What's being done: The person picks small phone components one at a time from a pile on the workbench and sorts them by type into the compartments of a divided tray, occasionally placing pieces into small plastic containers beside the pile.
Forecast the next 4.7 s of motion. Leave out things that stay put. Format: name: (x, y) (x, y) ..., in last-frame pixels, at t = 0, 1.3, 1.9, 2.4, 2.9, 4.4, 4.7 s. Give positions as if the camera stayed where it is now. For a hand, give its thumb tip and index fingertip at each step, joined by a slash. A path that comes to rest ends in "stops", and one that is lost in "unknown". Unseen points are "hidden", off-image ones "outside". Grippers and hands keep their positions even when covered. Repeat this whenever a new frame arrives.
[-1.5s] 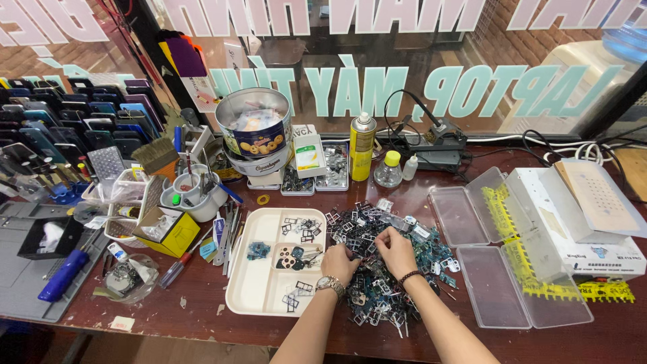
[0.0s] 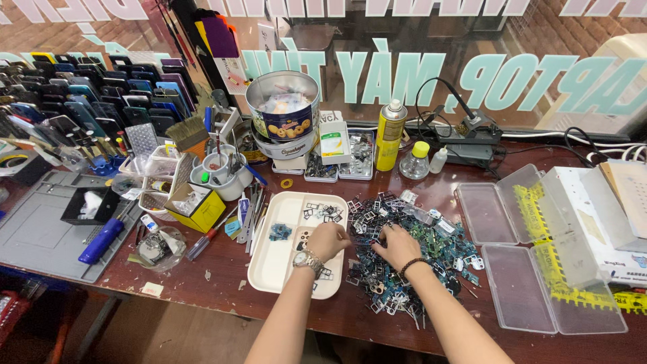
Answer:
green circuit piece with metal frame: hidden (386, 237) (393, 229) (383, 227) (303, 216) (284, 217) (284, 217)
left hand: (348, 243)/(345, 240) (376, 239)/(381, 234) (391, 228)/(391, 225) (381, 221)/(379, 223) (301, 211)/(299, 210) (339, 244)/(334, 245) (369, 235)/(366, 236)
right hand: (376, 248)/(383, 239) (407, 242)/(416, 234) (412, 226)/(415, 222) (408, 230)/(409, 223) (373, 229)/(370, 223) (391, 230)/(393, 228) (391, 251)/(392, 247)

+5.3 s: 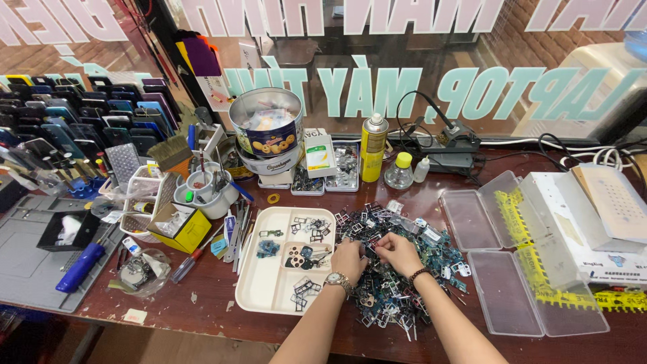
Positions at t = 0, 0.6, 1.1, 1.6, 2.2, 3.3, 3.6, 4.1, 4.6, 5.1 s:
pink-edged SIM tray: (372, 246) (353, 236) (321, 247) hidden hidden hidden hidden hidden hidden hidden
small green circuit piece: hidden hidden hidden hidden hidden (258, 239) (270, 232) stops
small black phone component: hidden hidden hidden hidden hidden hidden hidden hidden (384, 242) (314, 227)
left hand: (366, 261)/(361, 254) (350, 235)/(351, 232) (311, 251)/(309, 246) (346, 249)/(343, 248) (369, 251)/(364, 243) (266, 232)/(259, 233) (273, 226)/(267, 225) (350, 231)/(351, 228) (381, 247)/(380, 242) (319, 227)/(315, 222)
right hand: (375, 247)/(378, 246) (357, 240)/(356, 241) (339, 241)/(336, 239) (382, 240)/(382, 235) (391, 256)/(396, 246) (369, 246)/(364, 243) (381, 246)/(376, 243) (396, 243)/(395, 238) (387, 243)/(389, 237) (386, 236)/(381, 235)

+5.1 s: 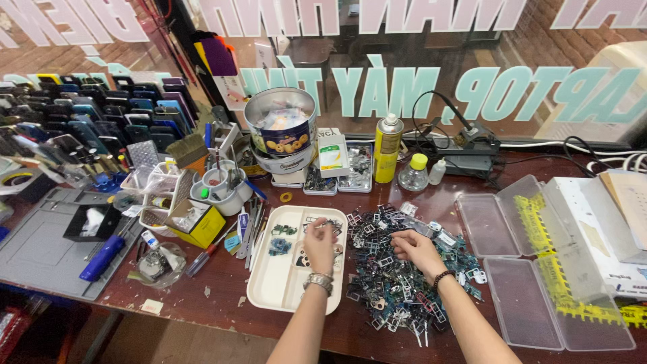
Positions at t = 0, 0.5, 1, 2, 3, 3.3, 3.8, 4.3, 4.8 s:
small black phone component: (326, 226) (303, 244) (279, 262) stops
silver SIM tray: hidden hidden hidden (383, 242) (328, 250) (344, 249) hidden hidden hidden
left hand: (330, 227)/(326, 222) (280, 259)/(272, 251) (371, 255)/(372, 250) (377, 243)/(375, 243) (308, 238)/(314, 237) (343, 245)/(345, 245) (340, 215)/(318, 203) (367, 236)/(361, 232) (364, 236)/(360, 233)
right hand: (398, 238)/(393, 236) (387, 237)/(383, 234) (391, 266)/(392, 257) (386, 242)/(384, 239) (337, 271)/(339, 271) (346, 255)/(348, 252) (386, 248)/(379, 240) (382, 253)/(375, 243) (377, 252)/(373, 242)

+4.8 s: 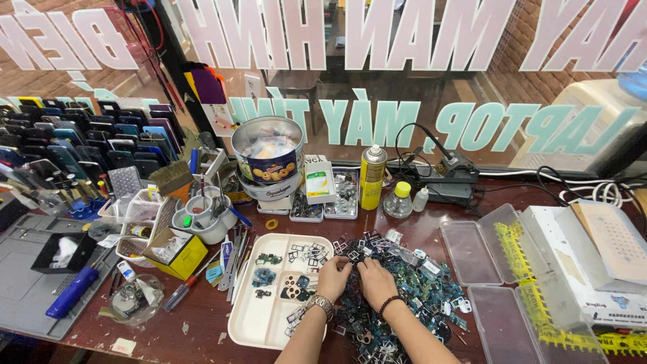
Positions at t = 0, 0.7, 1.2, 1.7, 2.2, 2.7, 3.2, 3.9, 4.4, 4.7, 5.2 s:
dark metal SIM tray: (355, 257) (363, 262) (362, 267) (358, 278) (312, 309) hidden hidden hidden hidden hidden hidden
black SIM tray: hidden hidden hidden hidden hidden (349, 288) (351, 278) (332, 280) (352, 274) (343, 269) (314, 298)
left hand: (351, 262)/(347, 259) (361, 261)/(364, 259) (357, 269)/(358, 267) (348, 276)/(346, 273) (309, 311)/(309, 302) (344, 287)/(345, 281) (347, 276)/(347, 269) (330, 276)/(330, 271) (349, 270)/(346, 269) (339, 267)/(336, 264) (314, 299)/(310, 297)
right hand: (364, 278)/(360, 269) (366, 257)/(364, 257) (365, 274)/(364, 265) (372, 279)/(368, 273) (361, 284)/(358, 276) (355, 306)/(355, 292) (354, 281)/(354, 280) (354, 287)/(358, 283) (356, 278)/(358, 276) (361, 283)/(359, 278) (343, 276)/(342, 275)

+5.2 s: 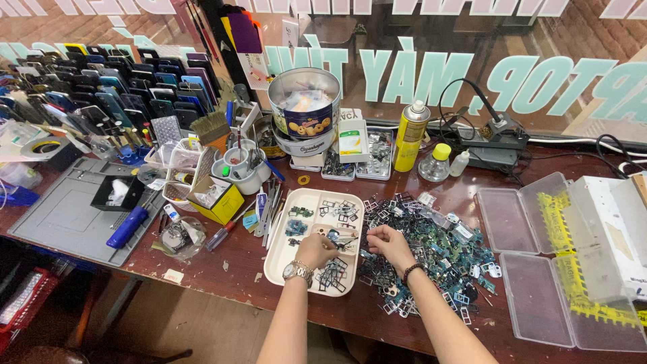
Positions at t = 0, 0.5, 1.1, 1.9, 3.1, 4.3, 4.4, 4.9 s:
small clear bag of dark parts: (439, 218) (439, 218) (439, 218) hidden (410, 229) (494, 234) (494, 234) (489, 231)
left hand: (338, 255)/(334, 253) (345, 212)/(342, 209) (372, 213)/(370, 215) (394, 233)/(396, 236) (405, 236)/(403, 234) (393, 238)/(396, 236) (390, 238)/(393, 237) (457, 275)/(459, 267)
right hand: (368, 236)/(367, 235) (395, 228)/(393, 225) (439, 250)/(452, 240) (416, 244)/(420, 242) (410, 239)/(410, 232) (430, 248)/(432, 242) (438, 242)/(442, 238) (482, 246)/(479, 230)

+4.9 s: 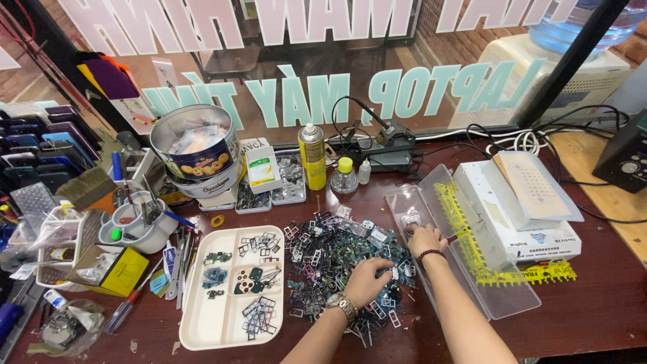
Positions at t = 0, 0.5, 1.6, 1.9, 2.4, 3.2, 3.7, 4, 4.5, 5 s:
small clear bag of dark parts: (411, 223) (417, 227) (440, 262) (423, 267) (427, 265) (436, 260) stops
small dark camera cover: hidden hidden hidden hidden hidden (332, 252) (263, 263) hidden hidden hidden
thin metal phone part: hidden hidden hidden hidden hidden hidden hidden hidden (352, 275) (336, 262)
left hand: (391, 273)/(392, 265) (338, 255)/(338, 253) (398, 269)/(399, 263) (379, 266)/(383, 261) (357, 254)/(361, 251) (330, 255)/(328, 247) (271, 261)/(260, 253) (325, 263)/(323, 260) (354, 285)/(348, 282) (326, 255)/(326, 255)
right hand: (410, 238)/(405, 224) (378, 244)/(378, 237) (431, 269)/(444, 253) (417, 270)/(422, 255) (409, 270)/(415, 260) (347, 257)/(346, 250) (357, 253)/(357, 251) (352, 272)/(354, 267) (356, 276)/(359, 267) (344, 258)/(342, 256)

